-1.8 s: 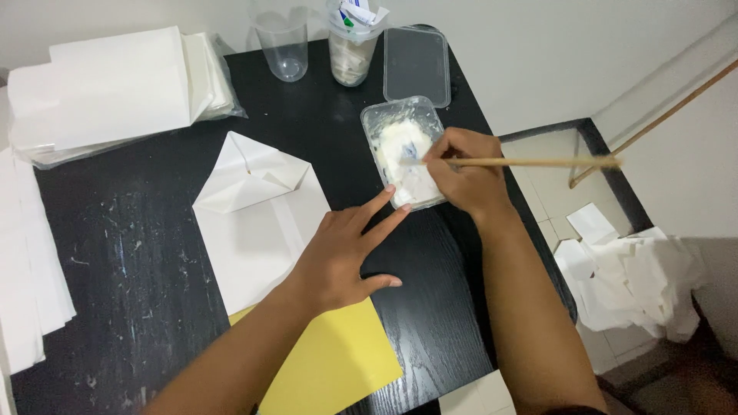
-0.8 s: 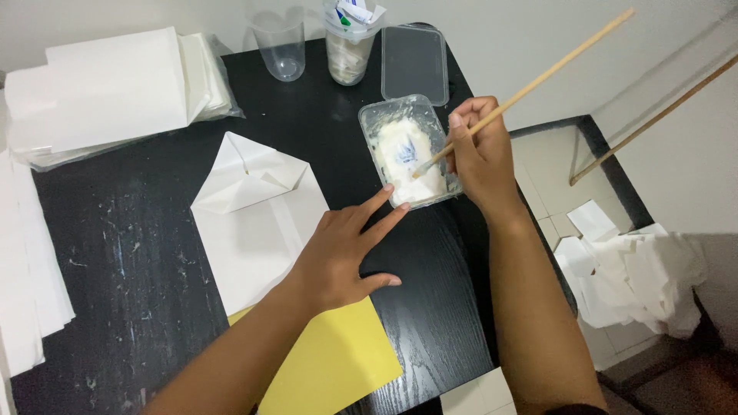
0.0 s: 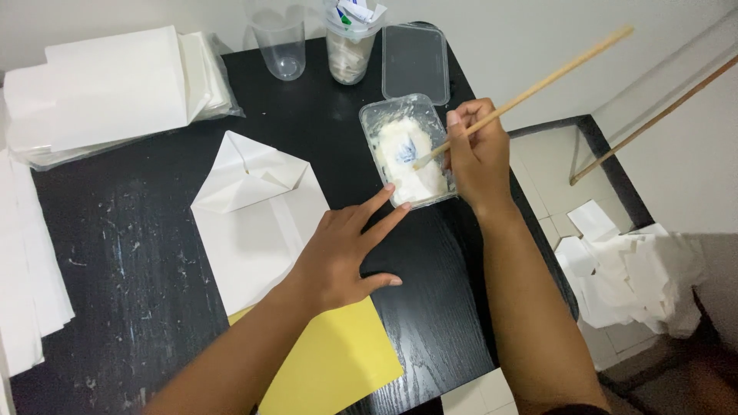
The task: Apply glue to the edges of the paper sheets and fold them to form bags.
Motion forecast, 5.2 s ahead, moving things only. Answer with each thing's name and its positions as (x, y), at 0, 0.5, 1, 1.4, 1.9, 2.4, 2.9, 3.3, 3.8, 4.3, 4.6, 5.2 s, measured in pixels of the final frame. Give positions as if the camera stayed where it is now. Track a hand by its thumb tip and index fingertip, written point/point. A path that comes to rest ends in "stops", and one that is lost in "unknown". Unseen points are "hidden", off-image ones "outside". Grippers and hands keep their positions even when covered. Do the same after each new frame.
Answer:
long wooden glue brush: (522, 96) (536, 109) (529, 112) (541, 116) (512, 156) (531, 122) (539, 130) (510, 161) (340, 155) (313, 166) (313, 165) (319, 148)
left hand: (396, 283)/(408, 207) (396, 284)/(408, 209) (397, 283)/(407, 210) (399, 279)/(408, 209) (397, 272)/(408, 209) (398, 271)/(409, 209) (397, 272)/(408, 210) (402, 279)/(410, 212) (233, 232)/(222, 209) (235, 234)/(238, 205) (228, 225)/(236, 205) (226, 219)/(231, 209)
right hand: (454, 116)/(452, 122) (458, 110)/(452, 121) (448, 113)/(443, 122) (460, 106)/(456, 109) (437, 143)/(427, 134) (458, 119)/(448, 106) (459, 117)/(452, 98) (447, 121)/(447, 109) (312, 138)/(296, 139) (277, 145)/(271, 161) (282, 146)/(277, 164) (293, 139)/(282, 136)

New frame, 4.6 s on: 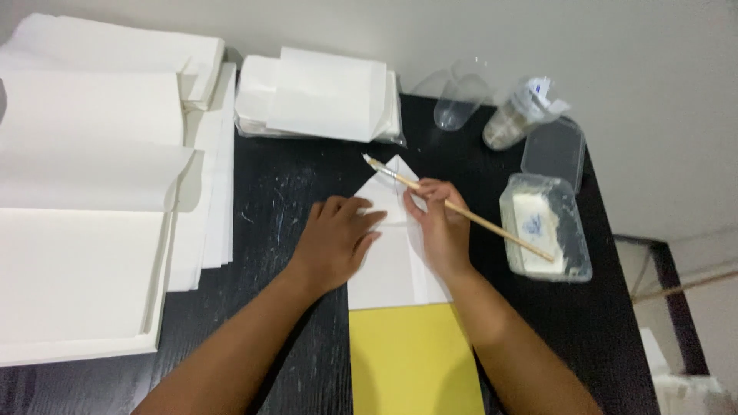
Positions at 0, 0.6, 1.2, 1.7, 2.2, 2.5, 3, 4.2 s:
long wooden glue brush: (458, 209) (464, 196) (465, 194) (456, 197) (467, 201) (475, 203) (486, 207) (490, 222)
left hand: (377, 234)/(380, 218) (372, 227)/(376, 220) (373, 220)/(378, 211) (389, 246)/(394, 216) (399, 272)/(391, 233) (400, 267)/(394, 228) (408, 282)/(409, 244) (409, 279)/(407, 253)
right hand: (439, 184)/(424, 196) (450, 182)/(431, 173) (455, 175)/(432, 169) (448, 180)/(426, 180) (454, 177)/(432, 183) (461, 178)/(438, 182) (437, 179)/(445, 180) (418, 214)/(415, 204)

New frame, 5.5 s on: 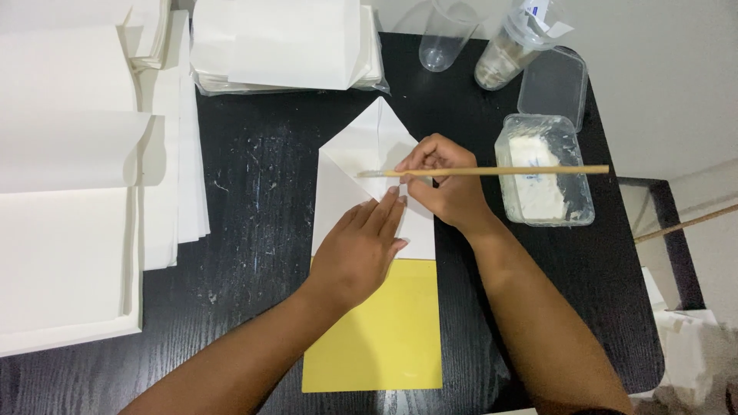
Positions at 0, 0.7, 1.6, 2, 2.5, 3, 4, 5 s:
long wooden glue brush: (483, 171) (504, 169) (516, 166) (477, 182) (516, 164) (506, 147) (489, 121) (501, 111)
left hand: (405, 241)/(403, 203) (405, 247)/(403, 208) (405, 247)/(403, 208) (406, 246)/(403, 206) (406, 246)/(402, 207) (406, 244)/(402, 205) (361, 207)/(376, 188) (362, 208)/(375, 193)
right hand: (407, 176)/(414, 169) (427, 171)/(428, 167) (441, 164)/(428, 175) (406, 176)/(391, 176) (432, 162)/(412, 165) (439, 145)/(434, 128) (433, 150)/(442, 123) (433, 148)/(442, 129)

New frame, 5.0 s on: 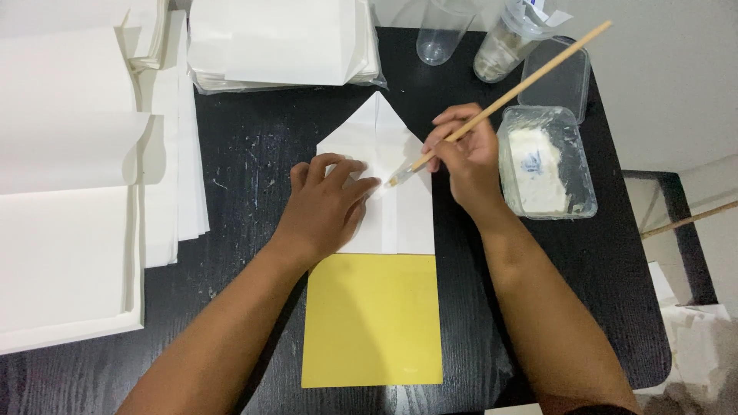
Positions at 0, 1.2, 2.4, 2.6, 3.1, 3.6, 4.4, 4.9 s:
long wooden glue brush: (499, 103) (499, 97) (510, 105) (503, 110) (503, 115) (485, 117) (516, 94) (581, 173)
left hand: (360, 203)/(374, 188) (362, 203)/(371, 184) (361, 205)/(371, 185) (361, 204)/(370, 185) (360, 199)/(348, 151) (364, 204)/(346, 149) (366, 208)/(357, 158) (410, 257)/(408, 180)
right hand: (431, 141)/(440, 122) (437, 126)/(447, 113) (449, 137)/(459, 110) (441, 143)/(450, 112) (433, 139)/(446, 114) (421, 146)/(429, 126) (457, 119)/(462, 111) (526, 126)/(499, 117)

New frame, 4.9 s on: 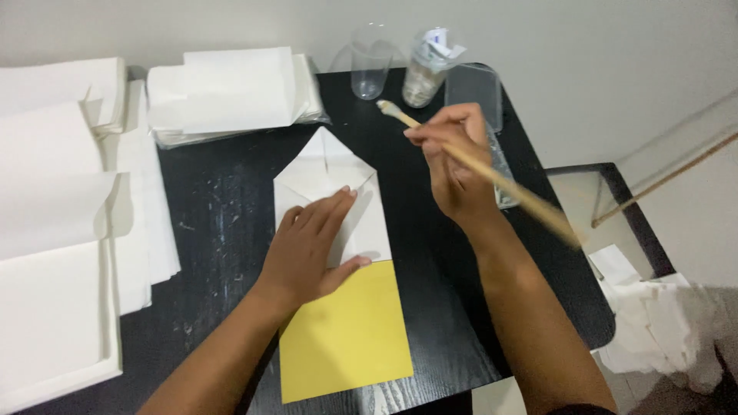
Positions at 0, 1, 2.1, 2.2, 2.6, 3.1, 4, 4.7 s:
long wooden glue brush: (475, 166) (487, 176) stops
left hand: (367, 263)/(354, 195) (369, 266)/(365, 206) (309, 221)/(322, 190) (308, 220)/(317, 189) (314, 215)/(318, 190) (317, 213)/(316, 185) (318, 198)/(314, 179) (327, 211)/(324, 186)
right hand: (427, 136)/(409, 132) (507, 179)/(472, 156) (364, 214)/(351, 181) (356, 206)/(339, 179) (350, 200)/(330, 180) (348, 206)/(332, 184) (343, 190)/(338, 171) (342, 195)/(336, 188)

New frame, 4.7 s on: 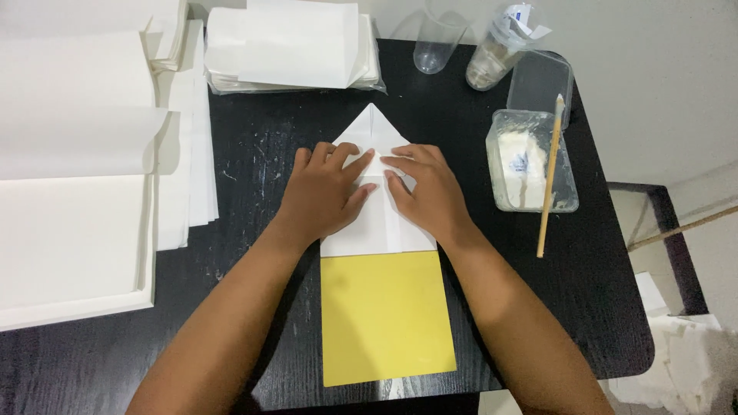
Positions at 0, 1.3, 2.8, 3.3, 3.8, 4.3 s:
left hand: (369, 185)/(369, 159) (361, 191)/(349, 171) (358, 188)/(347, 178) (358, 189)/(347, 180) (357, 187)/(346, 182) (356, 191)/(344, 185)

